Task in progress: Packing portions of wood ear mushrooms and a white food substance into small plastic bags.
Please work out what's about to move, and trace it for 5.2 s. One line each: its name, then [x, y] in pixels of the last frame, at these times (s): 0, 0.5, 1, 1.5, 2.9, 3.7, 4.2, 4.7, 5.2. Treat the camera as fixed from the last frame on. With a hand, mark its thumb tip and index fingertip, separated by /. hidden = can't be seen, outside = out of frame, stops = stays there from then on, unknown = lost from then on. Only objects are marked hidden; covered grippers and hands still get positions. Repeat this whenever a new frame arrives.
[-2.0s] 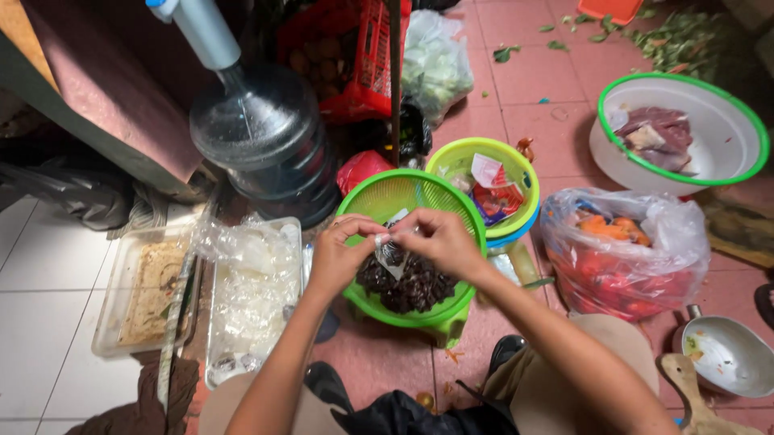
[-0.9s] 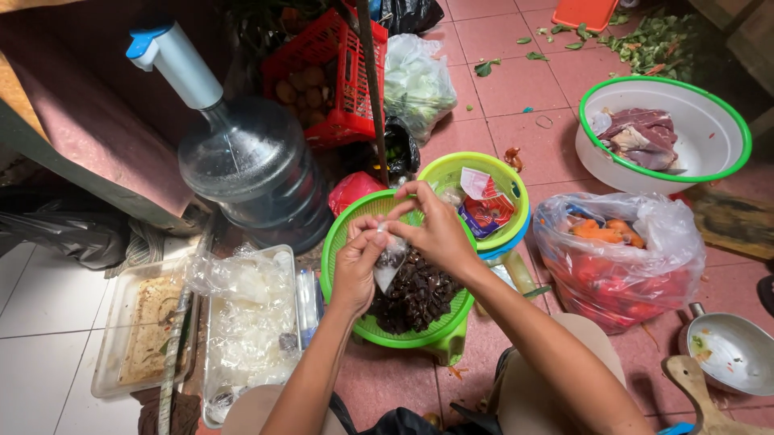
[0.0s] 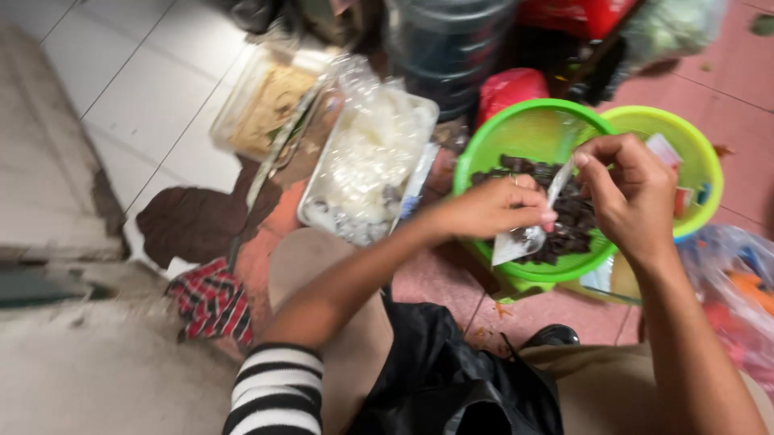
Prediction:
small clear plastic bag of white food: [520, 239] [368, 187] [376, 187] stops
small clear plastic bag of white food: hidden hidden [353, 106] [459, 127] [523, 146] [528, 163] [550, 186] [562, 200] [563, 193]
pinch of dark wood ear mushrooms: hidden hidden hidden hidden hidden [589, 179] [591, 158] [580, 189] [567, 176]
left hand: [546, 222]/[549, 229] [336, 73]/[333, 66] [356, 91]/[328, 75] [452, 103]/[442, 97] [507, 94]/[524, 105] [515, 113]/[536, 123] [521, 126]/[560, 158] [539, 151]/[568, 168] [526, 133]/[570, 158]
right hand: [582, 156]/[585, 157] [375, 174]/[367, 158] [362, 105]/[375, 112] [474, 111]/[499, 112] [493, 219]/[503, 200] [591, 186]/[582, 181] [595, 165]/[584, 158] [583, 203]/[578, 175] [600, 164]/[592, 159]

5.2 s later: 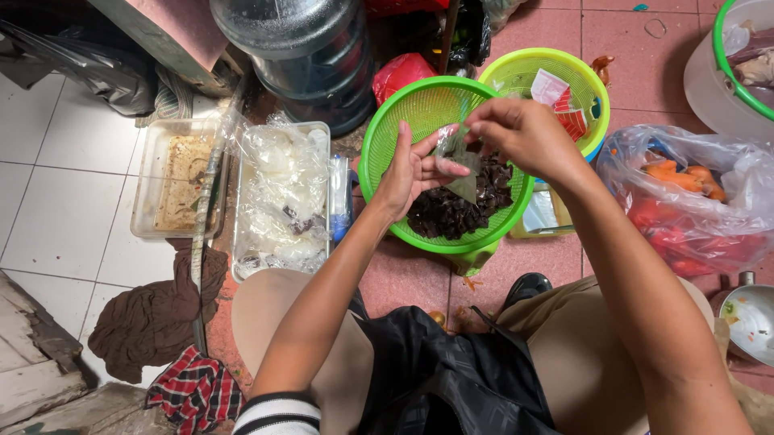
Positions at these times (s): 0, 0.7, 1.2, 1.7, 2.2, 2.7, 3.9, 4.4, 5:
small clear plastic bag of white food: [458, 164] [438, 149] [436, 151] [437, 132] [461, 210] [454, 149] [444, 198] [498, 121] [472, 161]
pinch of dark wood ear mushrooms: [455, 147] [444, 149] [436, 151] [450, 182] [465, 217] hidden hidden [491, 115] hidden
left hand: [399, 123]/[455, 127] [421, 135]/[431, 114] [422, 135]/[432, 108] [429, 125]/[432, 114] [484, 198]/[500, 210] [465, 178]/[477, 182] [459, 177]/[456, 187] [449, 148]/[458, 137] [463, 167]/[469, 152]
right hand: [475, 127]/[470, 124] [488, 135]/[474, 133] [444, 143]/[450, 126] [442, 140]/[435, 106] [442, 149]/[450, 145] [435, 148]/[445, 150] [475, 189]/[480, 199] [463, 200]/[431, 195] [476, 160]/[475, 147]

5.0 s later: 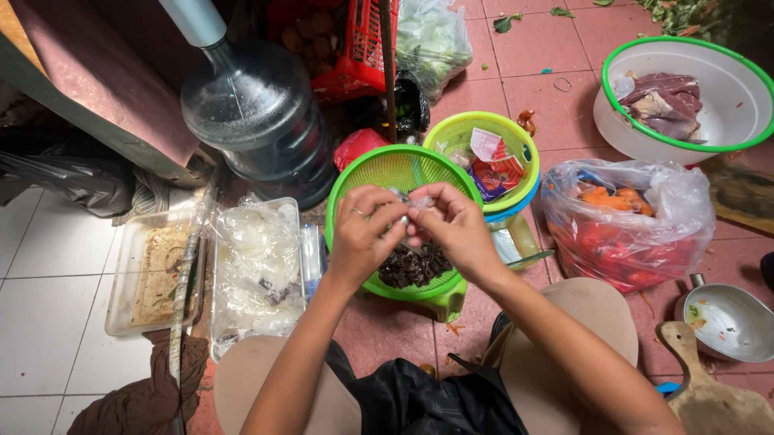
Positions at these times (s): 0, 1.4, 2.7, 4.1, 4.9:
small clear plastic bag of white food: [409, 215] [396, 214] [269, 284] [264, 316] [264, 316]
small clear plastic bag of white food: hidden hidden hidden [365, 238] [315, 205]
left hand: [402, 222]/[402, 209] [396, 212]/[393, 207] [189, 223]/[193, 212] [359, 216]/[355, 218] [283, 179]/[282, 176]
right hand: [413, 214]/[411, 203] [406, 200]/[418, 181] [256, 268]/[256, 265] [378, 207]/[376, 190] [379, 217]/[375, 205]

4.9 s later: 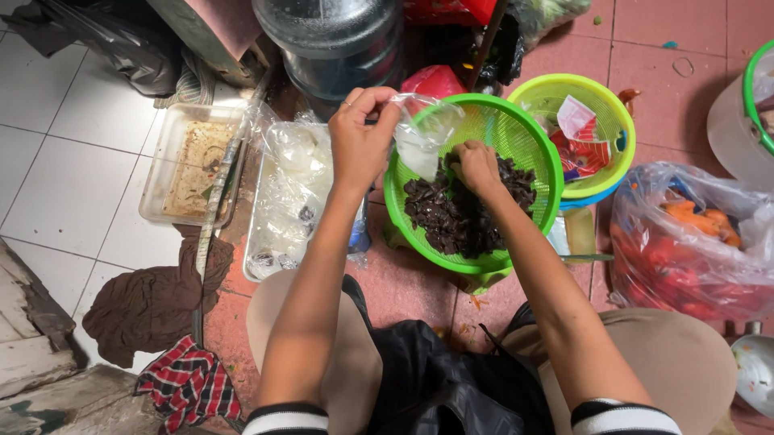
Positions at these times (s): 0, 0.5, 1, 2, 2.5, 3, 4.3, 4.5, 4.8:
small clear plastic bag of white food: [422, 140] [403, 136] [428, 154] [475, 180] [489, 164] [494, 210] [469, 235] [484, 191] [487, 164]
pinch of dark wood ear mushrooms: hidden hidden hidden [490, 153] [488, 178] hidden [474, 216] hidden hidden
left hand: [396, 100]/[394, 96] [394, 101]/[385, 97] [410, 127]/[422, 118] [468, 154]/[481, 128] [469, 122]/[464, 80] [508, 186]/[511, 174] [489, 187]/[498, 180] [492, 175]/[497, 167] [477, 157]/[483, 143]
right hand: [453, 168]/[452, 153] [439, 170]/[435, 156] [440, 183]/[445, 164] [487, 165]/[493, 137] [508, 134]/[515, 127] [493, 169]/[504, 125] [506, 180]/[498, 183] [505, 165]/[504, 158] [479, 179]/[497, 139]

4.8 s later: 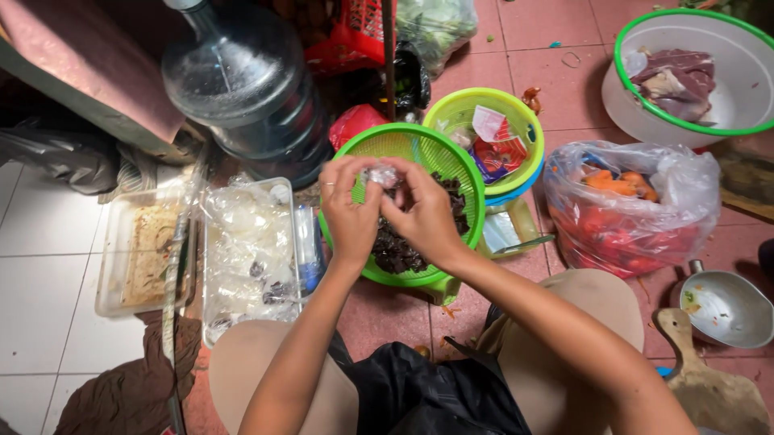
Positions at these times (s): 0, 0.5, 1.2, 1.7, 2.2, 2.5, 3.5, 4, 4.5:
small clear plastic bag of white food: [385, 184] [389, 189] [377, 225] [391, 222] [417, 249] [303, 216] [284, 215] [276, 214] [276, 214]
small clear plastic bag of white food: hidden hidden hidden hidden hidden hidden [271, 197] [386, 193] [388, 191]
left hand: [376, 180]/[375, 166] [376, 186]/[375, 176] [367, 187]/[375, 192] [377, 192]/[389, 191] [401, 270]/[388, 243] [131, 210]/[124, 197] [240, 193]/[240, 180] [363, 171]/[363, 167] [355, 166]/[362, 147]
right hand: [382, 198]/[386, 160] [387, 186]/[396, 160] [379, 200]/[380, 183] [391, 194]/[392, 186] [397, 247]/[391, 240] [307, 201]/[302, 198] [304, 196]/[296, 190] [403, 186]/[408, 179] [410, 162]/[404, 146]

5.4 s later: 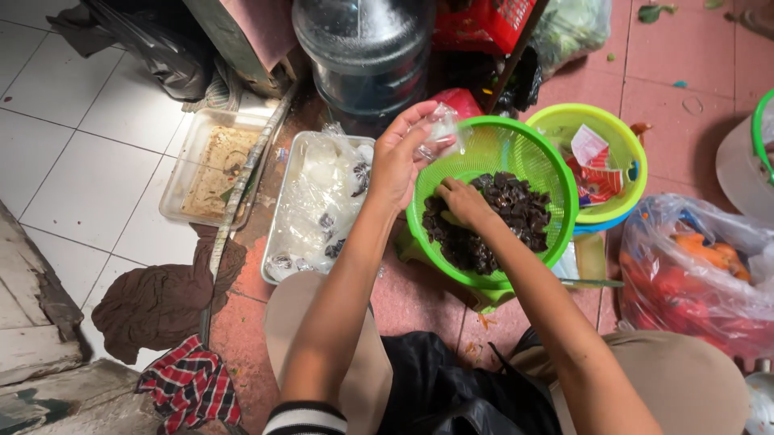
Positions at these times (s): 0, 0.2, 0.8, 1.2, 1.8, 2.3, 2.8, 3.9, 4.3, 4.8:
small clear plastic bag of white food: [440, 133] [439, 138] [447, 141] [427, 149] [492, 195] [490, 196] [493, 195] [482, 205] [497, 204] [478, 200]
pinch of dark wood ear mushrooms: hidden hidden hidden hidden [545, 177] [505, 185] [496, 190] [485, 202] [491, 217] [462, 216]
left hand: [426, 128]/[432, 106] [439, 135]/[440, 114] [432, 131]/[446, 115] [391, 107]/[420, 108] [467, 158]/[495, 158] [462, 162]/[488, 156] [481, 174]/[485, 158] [479, 193]/[490, 168] [481, 183]/[484, 179] [504, 180]/[492, 109]
right hand: [446, 213]/[435, 191] [443, 214]/[434, 189] [433, 216]/[427, 189] [438, 212]/[435, 200] [554, 176]/[548, 166] [522, 189]/[513, 177] [514, 188]/[510, 178] [497, 194]/[506, 190] [536, 187]/[532, 173] [511, 179]/[515, 171]

